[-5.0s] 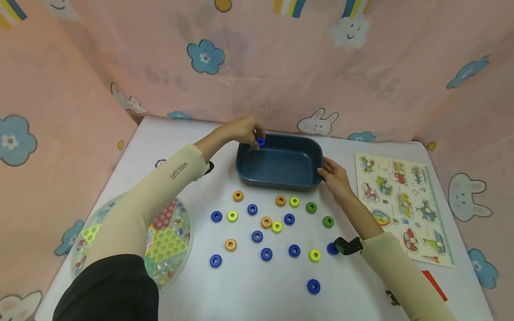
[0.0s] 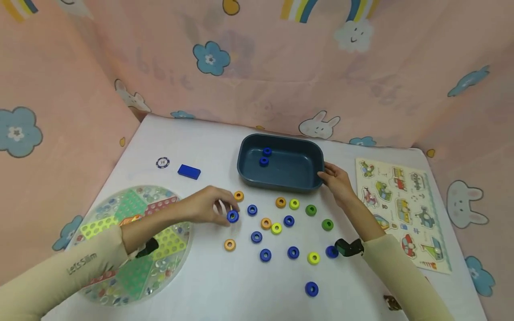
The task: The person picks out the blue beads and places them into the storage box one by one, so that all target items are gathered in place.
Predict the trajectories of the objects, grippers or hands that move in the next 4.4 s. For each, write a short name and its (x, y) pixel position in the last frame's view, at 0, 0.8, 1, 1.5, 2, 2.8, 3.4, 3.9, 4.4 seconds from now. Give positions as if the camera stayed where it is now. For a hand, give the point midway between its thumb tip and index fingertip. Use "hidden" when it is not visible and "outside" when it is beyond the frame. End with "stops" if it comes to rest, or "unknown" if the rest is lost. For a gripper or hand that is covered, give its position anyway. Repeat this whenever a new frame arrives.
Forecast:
blue ring bead: (233, 217) (278, 153) (276, 160) stops
blue ring bead: (252, 210) (252, 210) (252, 210) (252, 210) (252, 210) (260, 188) (272, 161) (273, 172) (273, 172)
left hand: (236, 220) (281, 154) (280, 150) (261, 169) (253, 212) (262, 191) (275, 163) (253, 141) (245, 154)

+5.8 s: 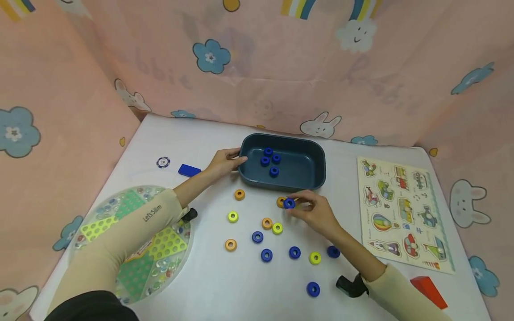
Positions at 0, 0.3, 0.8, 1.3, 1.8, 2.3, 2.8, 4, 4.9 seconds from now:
blue ring bead: (289, 204) (292, 164) (285, 162) stops
blue ring bead: (333, 251) (333, 251) (333, 251) (333, 251) (333, 251) (330, 259) (320, 198) (291, 176) (291, 176)
right hand: (289, 205) (291, 165) (291, 154) (318, 179) (327, 247) (330, 262) (321, 199) (314, 192) (314, 290)

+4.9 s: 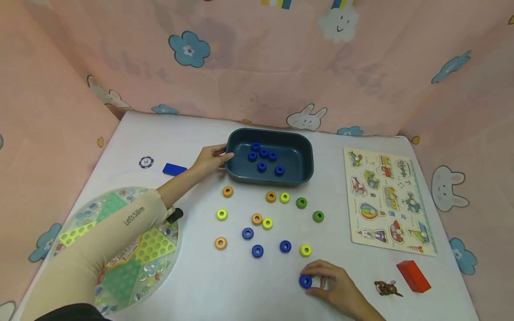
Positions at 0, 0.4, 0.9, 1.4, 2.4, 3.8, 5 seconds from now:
blue ring bead: (305, 281) (304, 240) (290, 155) (286, 162) (290, 151) stops
blue ring bead: (285, 246) (285, 246) (285, 246) (285, 246) (285, 246) (276, 156) (280, 178)
right hand: (306, 283) (304, 240) (290, 156) (293, 153) (285, 243) (280, 152) (247, 240)

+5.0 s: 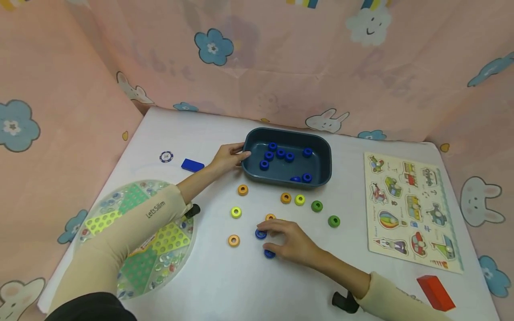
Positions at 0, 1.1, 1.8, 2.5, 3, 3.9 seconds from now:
blue ring bead: (260, 234) (268, 211) (298, 148) (277, 160) stops
blue ring bead: (270, 252) (270, 252) (270, 252) (270, 252) (270, 252) (274, 230)
right hand: (261, 239) (267, 213) (298, 149) (300, 158) (271, 241) (273, 233)

